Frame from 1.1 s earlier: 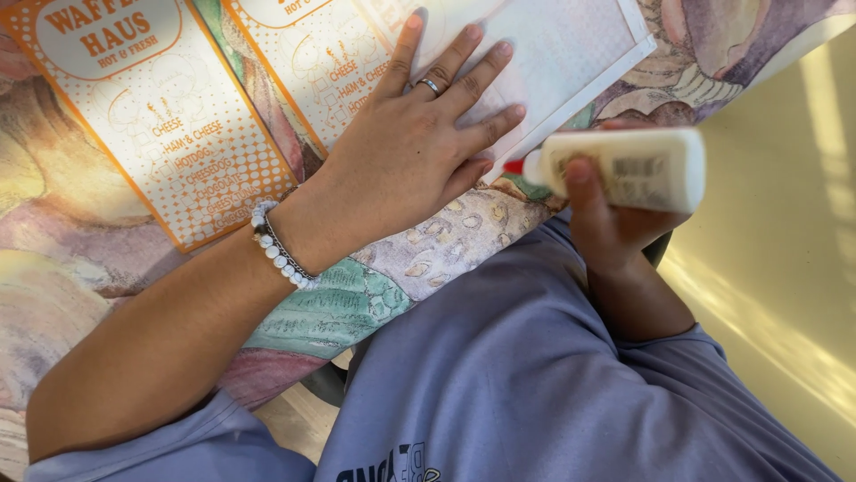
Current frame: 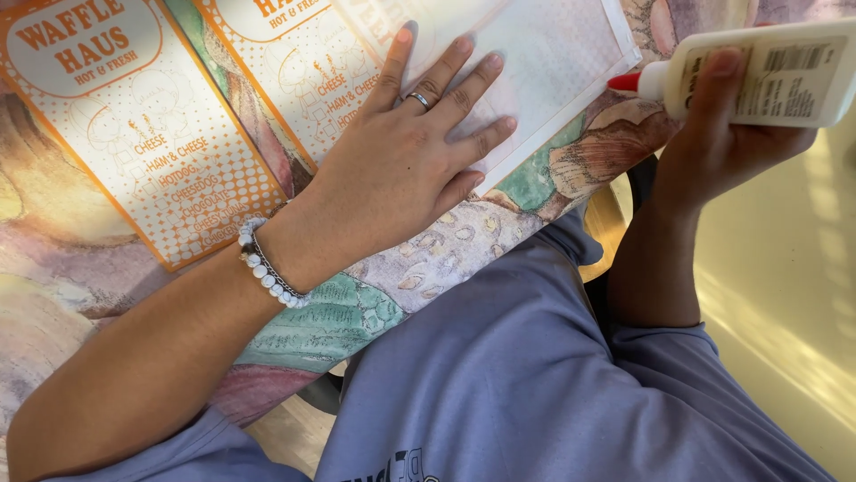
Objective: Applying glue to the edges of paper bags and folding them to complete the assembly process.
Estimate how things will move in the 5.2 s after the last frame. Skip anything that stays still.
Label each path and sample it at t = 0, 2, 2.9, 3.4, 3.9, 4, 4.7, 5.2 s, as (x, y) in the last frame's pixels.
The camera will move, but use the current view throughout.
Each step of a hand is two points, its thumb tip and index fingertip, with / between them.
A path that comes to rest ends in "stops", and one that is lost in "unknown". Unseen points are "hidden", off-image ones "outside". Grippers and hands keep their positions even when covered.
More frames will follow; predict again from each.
white glue bottle with red nozzle: (752, 78) outside stops
orange and white Waffle Haus paper bag: (508, 60) (532, 75) (537, 80) (563, 163) (568, 194) (568, 193) (603, 169) (533, 123)
left hand: (483, 174)/(512, 124) (494, 194)/(499, 159) (477, 188)/(491, 167) (483, 161)/(523, 139) (505, 198)/(526, 152) (504, 207)/(523, 152) (571, 168)/(564, 91) (487, 83)/(472, 50)

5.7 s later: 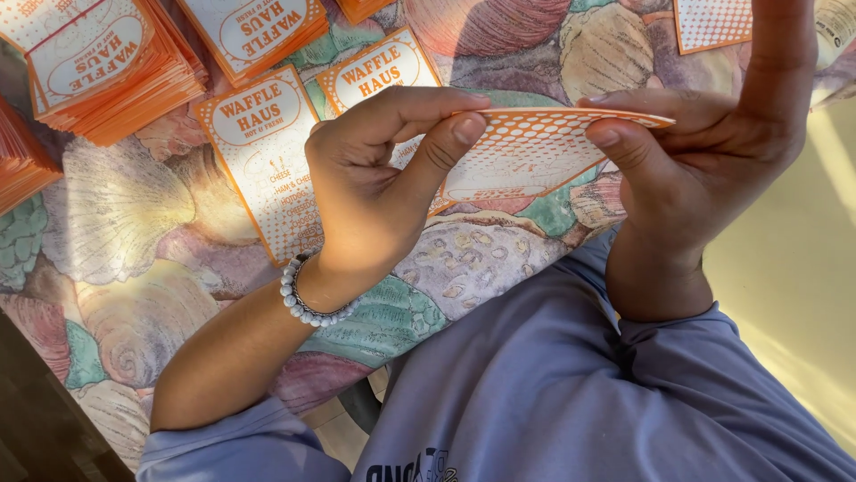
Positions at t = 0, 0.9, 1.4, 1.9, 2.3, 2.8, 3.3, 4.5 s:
orange and white Waffle Haus paper bag: (535, 150) (502, 131) (525, 177) (552, 151) (564, 150) (567, 159) (585, 170) (576, 173)
left hand: (473, 115)/(474, 104) (408, 102)/(411, 97) (509, 153)/(498, 91) (468, 121)/(460, 109) (473, 124)/(470, 115) (476, 127)/(473, 126) (532, 233)/(534, 160) (518, 269)/(515, 181)
right hand: (598, 100)/outside (576, 115)/(583, 56) (573, 190)/(591, 56) (656, 117)/(828, 17) (692, 107)/outside (690, 105)/(818, 13) (620, 93)/(621, 80) (599, 163)/(527, 155)

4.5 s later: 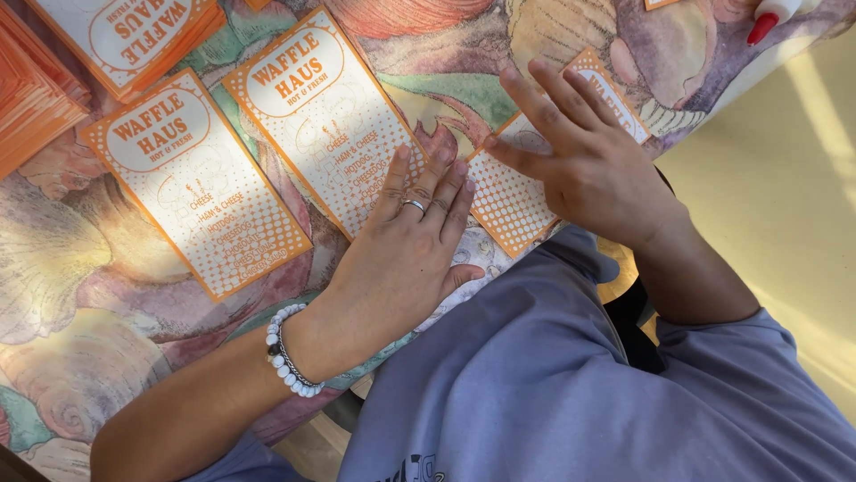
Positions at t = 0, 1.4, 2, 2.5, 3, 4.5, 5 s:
white glue bottle with red nozzle: (778, 11) (778, 11) (778, 11) (778, 11) (778, 11) hidden (708, 176)
orange and white Waffle Haus paper bag: (542, 161) hidden hidden hidden (669, 8) stops
orange and white Waffle Haus paper bag: (328, 123) (337, 126) (333, 112) (515, 89) (489, 79) (534, 59) (532, 74)
left hand: (486, 274)/(474, 178) (412, 195)/(419, 153) (389, 161)/(429, 107) (490, 176)/(527, 141) (497, 154)/(530, 103) (502, 129)/(526, 70) (509, 142)/(540, 83)

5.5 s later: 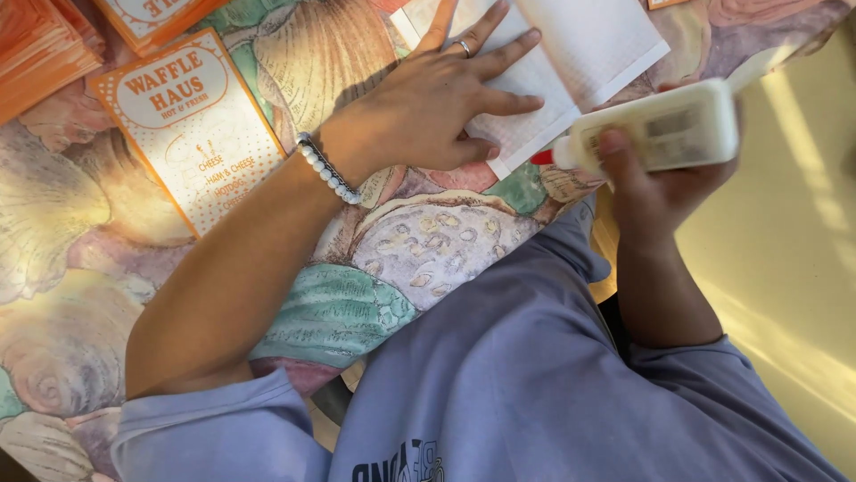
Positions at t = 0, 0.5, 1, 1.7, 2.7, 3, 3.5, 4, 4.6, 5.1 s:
white glue bottle with red nozzle: (650, 131) (625, 136) (630, 136) (614, 140) (663, 109) (610, 140) (663, 111) (701, 89) (703, 94) (730, 89)
orange and white Waffle Haus paper bag: (542, 54) (541, 58) (544, 66) (543, 69) (540, 75) (540, 73) (541, 74) (543, 75) (541, 71) (502, 80)
left hand: (492, 152)/(541, 105) (494, 158)/(542, 105) (498, 158)/(537, 103) (498, 158)/(536, 99) (498, 155)/(535, 97) (499, 159)/(535, 98) (495, 156)/(535, 98) (496, 158)/(536, 100) (499, 163)/(539, 104) (501, 115)/(520, 53)
right hand: (612, 127)/(671, 96) (591, 127)/(650, 109) (599, 122)/(653, 106) (584, 127)/(645, 109) (636, 98)/(706, 82) (592, 125)/(649, 103) (642, 100)/(698, 89) (690, 77)/(737, 86) (688, 83)/(748, 78) (744, 72)/(746, 83)

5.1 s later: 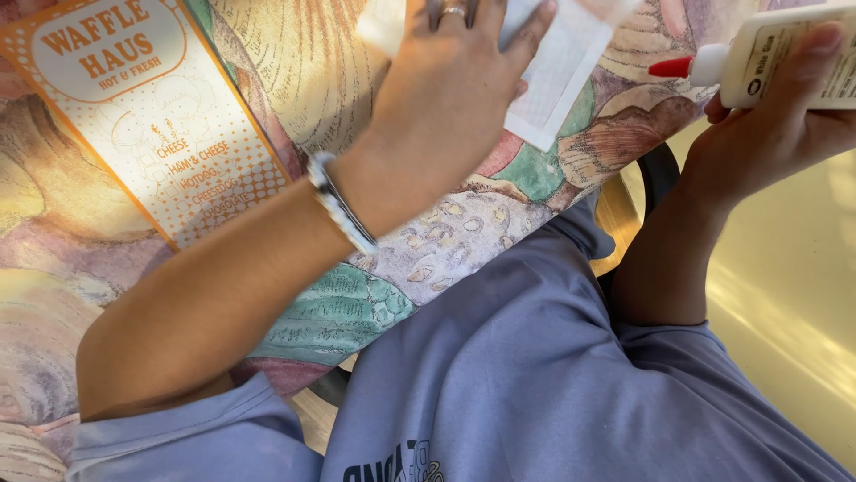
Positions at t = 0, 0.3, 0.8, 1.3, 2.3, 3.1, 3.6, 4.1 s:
white glue bottle with red nozzle: (796, 59) (805, 61) (740, 112) (665, 113) (620, 120) (668, 105) (694, 81) (692, 87)
orange and white Waffle Haus paper bag: (522, 40) (525, 49) (529, 45) (531, 50) (525, 37) (530, 47) (531, 49) (539, 51)
left hand: (517, 84)/(546, 5) (465, 77)/(535, 11) (536, 76)/outside (489, 149)/(530, 76) (472, 146)/(532, 76) stops
right hand: (823, 40)/(814, 51) (846, 41)/(799, 65) (732, 102)/(808, 86) (634, 98)/(702, 77) (602, 106)/(672, 78) (645, 91)/(751, 78) (679, 60)/(780, 39) (674, 66)/(802, 50)

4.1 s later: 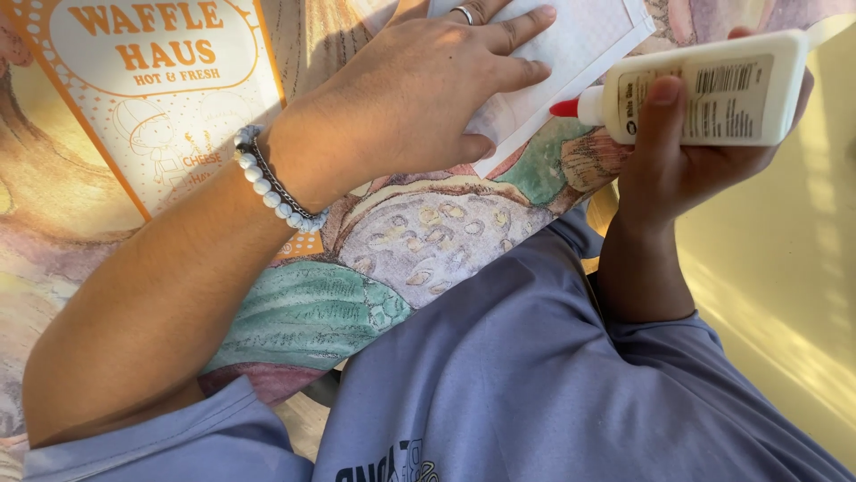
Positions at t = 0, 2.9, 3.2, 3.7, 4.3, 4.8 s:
orange and white Waffle Haus paper bag: (548, 51) hidden (561, 90) (548, 97) (631, 67) (675, 112)
left hand: (479, 150)/(544, 73) (598, 271)/(617, 276) unknown

